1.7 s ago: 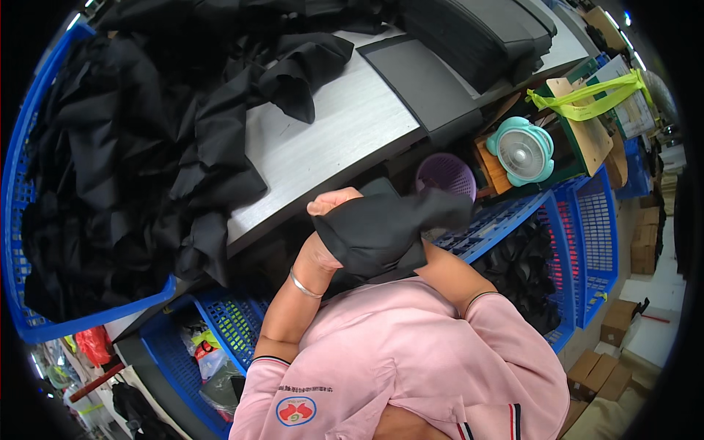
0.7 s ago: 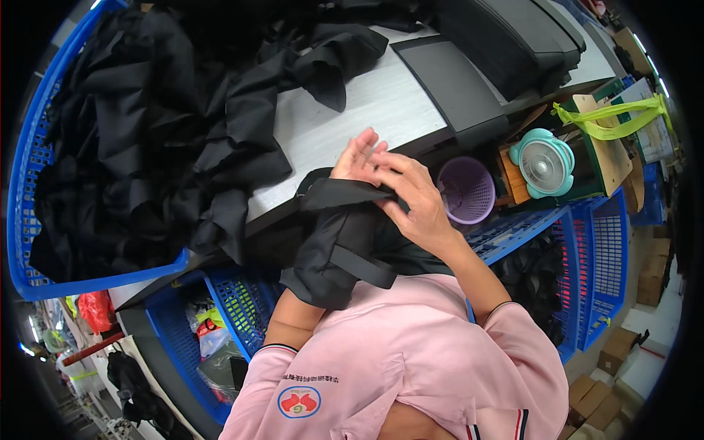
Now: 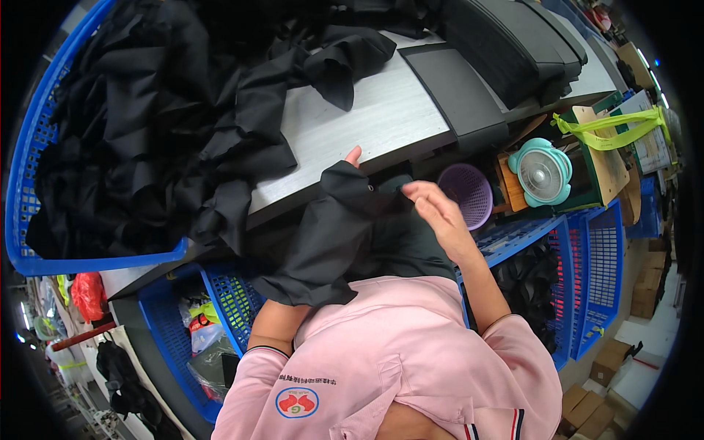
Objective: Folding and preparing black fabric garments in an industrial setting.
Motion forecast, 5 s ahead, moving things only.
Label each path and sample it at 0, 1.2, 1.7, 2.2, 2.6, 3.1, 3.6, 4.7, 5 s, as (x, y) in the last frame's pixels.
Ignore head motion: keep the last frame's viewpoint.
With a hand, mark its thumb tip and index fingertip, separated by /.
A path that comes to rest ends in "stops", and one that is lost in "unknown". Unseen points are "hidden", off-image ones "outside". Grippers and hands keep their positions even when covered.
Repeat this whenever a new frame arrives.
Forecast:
black fabric bag with strap: (328, 236) (347, 106) (361, 102) (362, 102) (366, 96) (356, 97) (351, 94) (353, 122) (348, 121)
left hand: (368, 180)/(358, 152) (334, 138)/(330, 119) (345, 188)/(336, 162) (365, 175)/(358, 146) (327, 157)/(339, 140) (341, 152)/(335, 141) (347, 160)/(349, 148) (398, 167)/(401, 120) (398, 163)/(401, 114)
right hand: (416, 204)/(410, 199) (414, 69)/(411, 72) (395, 144)/(398, 141) (409, 133)/(387, 132) (387, 144)/(387, 135) (372, 165)/(383, 124) (381, 146)/(385, 118) (384, 89)/(386, 87) (402, 75)/(406, 84)

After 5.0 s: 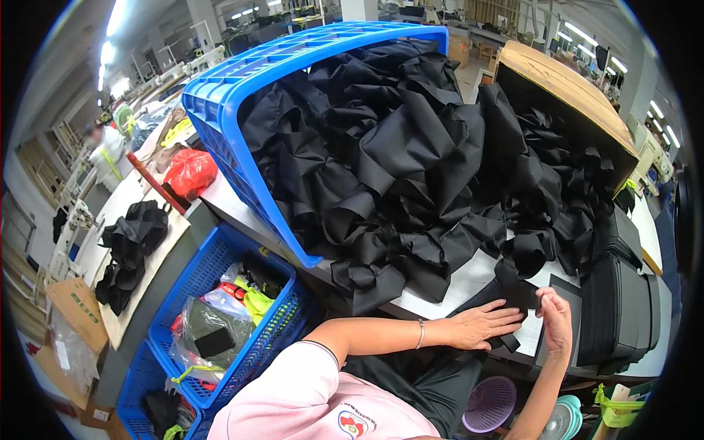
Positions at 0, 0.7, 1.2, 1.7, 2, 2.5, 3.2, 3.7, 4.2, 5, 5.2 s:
black fabric bag with strap: (495, 306) (501, 305) (521, 315) (521, 315) (521, 315) (508, 300) (530, 338) (527, 333) (536, 351) stops
flat black rectangular panel: (570, 308) (561, 311) (559, 323) (512, 357) (492, 366) (484, 373) (503, 382) (499, 373) (501, 382) (506, 399) (506, 398)
left hand: (487, 352)/(520, 324) (523, 305)/(524, 281) (501, 380)/(518, 356) (478, 361)/(508, 344) (492, 367)/(497, 359) (461, 317)/(470, 311) (487, 370)/(523, 370) (482, 344)/(513, 335) (487, 403)/(516, 398) (480, 380)/(518, 364) (479, 383)/(516, 365)
right hand: (543, 301)/(540, 309) (552, 328)/(562, 317) (575, 343)/(584, 326) (469, 385)/(478, 375) (473, 391)/(499, 382) (473, 395)/(483, 382) (475, 390)/(489, 375) (471, 397)/(495, 373) (486, 373)/(494, 364) (525, 370)/(520, 357) (518, 368)/(511, 361)

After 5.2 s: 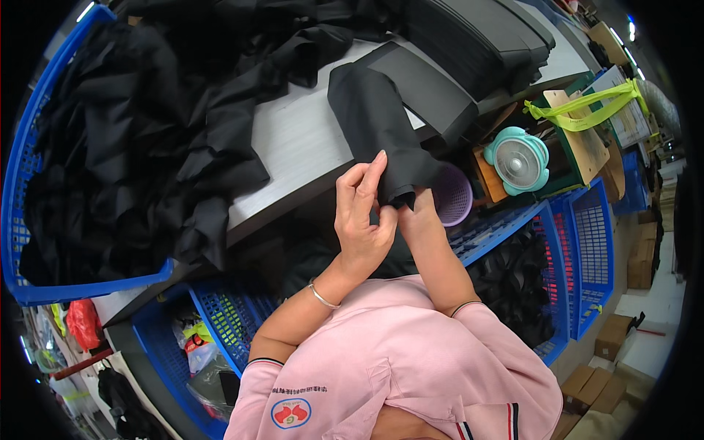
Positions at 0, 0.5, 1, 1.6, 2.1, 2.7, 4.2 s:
black fabric bag with strap: (380, 132) (373, 133) (384, 125) (370, 118) (351, 112) (354, 105) (349, 204)
left hand: (378, 205)/(384, 157) (375, 209)/(374, 159) (323, 191)/(330, 158) (345, 203)/(353, 177) (354, 195)/(362, 202) (357, 207)/(363, 215) (310, 192)/(322, 185)
right hand: (404, 154)/(389, 155) (387, 147)/(378, 154) (385, 153)/(377, 139) (354, 182)/(354, 169) (349, 181)/(347, 169) (340, 184)/(342, 162) (374, 190)/(365, 181)

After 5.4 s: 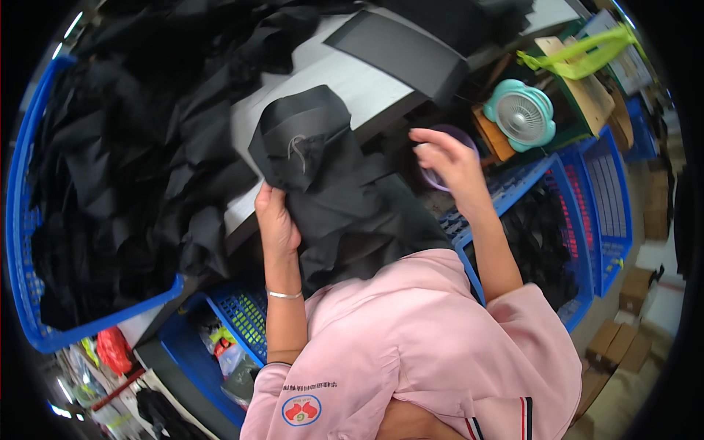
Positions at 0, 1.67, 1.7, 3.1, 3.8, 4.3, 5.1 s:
black fabric bag with strap: (280, 35) (280, 35) (280, 35) (375, 140) (400, 182) (393, 118) (328, 164)
left hand: (280, 176)/(285, 160) outside outside (431, 223)/(438, 211) (314, 137)/(311, 136) (423, 214)/(419, 184) (291, 111)/(297, 112)
right hand: (422, 151)/(415, 133) (501, 163)/(502, 154) (467, 146)/(465, 136) (322, 80)/(321, 77) (338, 97)/(339, 89) (334, 50)/(334, 50) (369, 169)/(390, 127)

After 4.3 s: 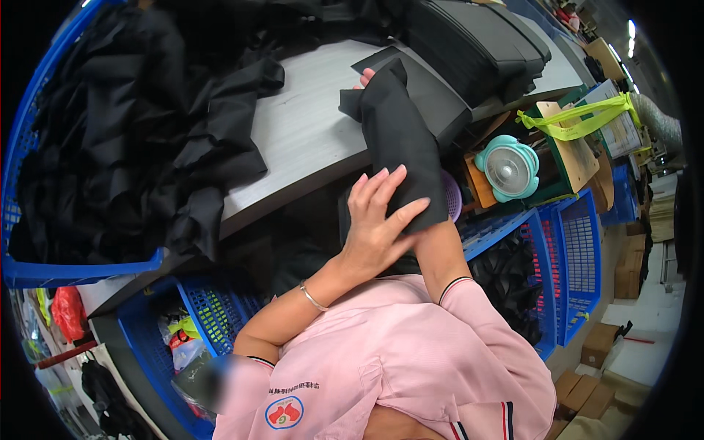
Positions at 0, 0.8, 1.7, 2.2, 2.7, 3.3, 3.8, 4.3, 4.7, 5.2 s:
black fabric bag with strap: (400, 148) (326, 174) (371, 221) (304, 201) (331, 195) (332, 187) (318, 99) (336, 95) (340, 88) (329, 89)
left hand: (417, 234)/(421, 204) (324, 116)/(327, 118) (381, 198)/(401, 189) (322, 147)/(322, 128) (337, 189)/(337, 161) (337, 214)/(341, 192) (302, 149)/(313, 141) (297, 112)/(305, 102) (358, 137)/(356, 119) (340, 137)/(339, 110)
right hand: (369, 75)/(367, 75) (378, 184)/(404, 152) (305, 222)/(307, 229) (385, 182)/(387, 175) (394, 144)/(384, 148) (378, 158)/(381, 144) (381, 62)/(373, 58) (363, 131)/(358, 125) (366, 130)/(371, 119) (360, 111)/(348, 109)

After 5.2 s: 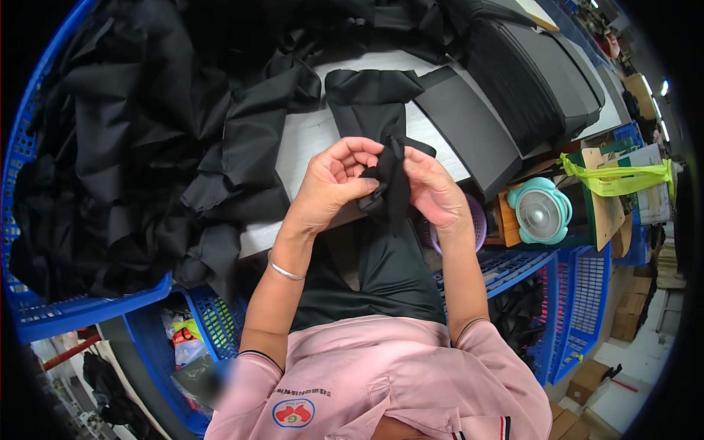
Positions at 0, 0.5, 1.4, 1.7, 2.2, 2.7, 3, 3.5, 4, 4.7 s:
black fabric bag with strap: (376, 126) (380, 134) (365, 115) (359, 129) (359, 129) (359, 129) (359, 129) (359, 129) (382, 117) (415, 156)
flat black rectangular panel: (470, 126) (470, 126) (470, 126) (470, 126) (477, 118) (386, 199) (373, 242) (430, 231) (406, 246) (402, 261)
left hand: (382, 190)/(384, 152) (370, 171)/(350, 151) (304, 132)/(300, 111) (409, 225)/(411, 184) outside (413, 263)/(409, 196) (392, 256)/(413, 219) (365, 209)/(353, 182) (340, 184)/(354, 137) (388, 250)/(362, 205)
right hand: (408, 155)/(393, 147) (413, 162)/(421, 166) (429, 155)/(433, 147) (456, 157)/(469, 143) (475, 139)/(477, 140) (439, 248)/(442, 243) (415, 268)/(417, 264) (438, 257)/(435, 233) (415, 242)/(418, 216) (427, 189)/(425, 169)

